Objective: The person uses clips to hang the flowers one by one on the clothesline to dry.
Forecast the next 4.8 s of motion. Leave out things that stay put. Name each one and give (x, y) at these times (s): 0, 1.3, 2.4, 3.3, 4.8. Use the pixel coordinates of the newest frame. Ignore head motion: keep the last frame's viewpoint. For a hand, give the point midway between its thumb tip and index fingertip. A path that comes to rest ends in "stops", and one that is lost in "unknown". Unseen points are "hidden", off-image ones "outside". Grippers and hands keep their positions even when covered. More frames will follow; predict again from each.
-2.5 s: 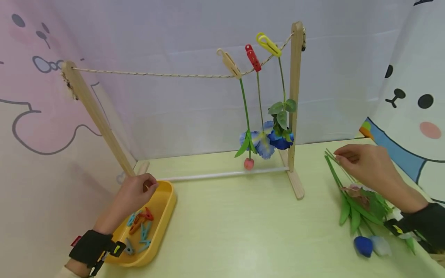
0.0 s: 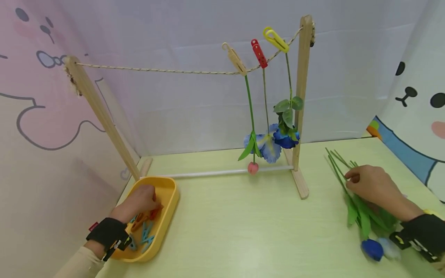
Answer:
red clothespin: (156, 212) (158, 197) (176, 156) (201, 104) (224, 63)
pale blue tulip: (366, 210) (358, 195) (312, 181) (242, 152) (239, 140)
left hand: (154, 205) (160, 192) (175, 151) (201, 96) (222, 49)
right hand: (344, 182) (342, 172) (303, 163) (242, 141) (235, 124)

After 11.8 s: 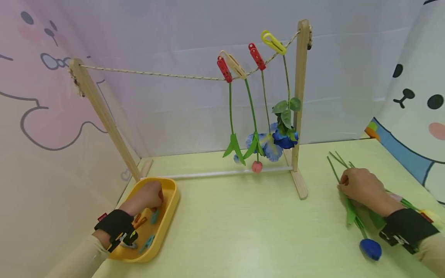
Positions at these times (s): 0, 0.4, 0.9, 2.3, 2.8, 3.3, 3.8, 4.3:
light blue clothespin: (154, 216) (158, 210) (156, 214) (158, 212) (155, 212) (160, 190) (171, 168) (179, 149)
dark blue tulip: (350, 204) (350, 204) (354, 204) (357, 204) (354, 203) (337, 194) (299, 185) (257, 169)
left hand: (157, 204) (161, 200) (160, 201) (161, 201) (157, 201) (162, 185) (172, 162) (178, 144)
right hand: (339, 186) (341, 185) (339, 186) (338, 185) (336, 179) (324, 173) (289, 166) (249, 157)

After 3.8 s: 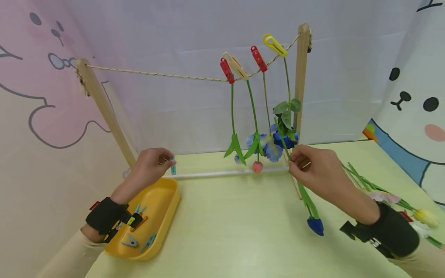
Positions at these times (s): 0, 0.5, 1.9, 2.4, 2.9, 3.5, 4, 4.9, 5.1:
light blue clothespin: (173, 167) (182, 148) (211, 74) (216, 74) stops
dark blue tulip: (299, 183) (258, 168) (227, 142) (228, 138) (228, 136) stops
left hand: (174, 161) (180, 143) (207, 64) (212, 62) (214, 66) (210, 68) (191, 87) (166, 180) (163, 189)
right hand: (290, 165) (250, 156) (222, 130) (223, 124) (223, 123) (229, 128) (257, 146) (333, 169) (345, 172)

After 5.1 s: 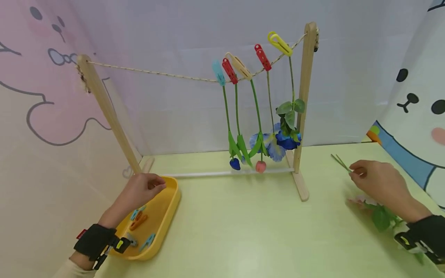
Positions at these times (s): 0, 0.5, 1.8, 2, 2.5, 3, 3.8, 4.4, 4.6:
orange clothespin: (138, 222) (138, 222) (137, 225) (142, 222) (157, 211) (159, 212) (157, 212) (158, 189) (160, 187)
white flower with leafy stem: (394, 224) (394, 224) (394, 224) (394, 224) (393, 227) (390, 219) (393, 216) (382, 206) (379, 204)
left hand: (164, 187) (157, 200) (145, 217) (149, 211) (162, 201) (156, 206) (155, 205) (162, 186) (165, 182)
right hand: (349, 174) (363, 181) (350, 189) (352, 187) (357, 185) (361, 185) (363, 183) (356, 171) (350, 169)

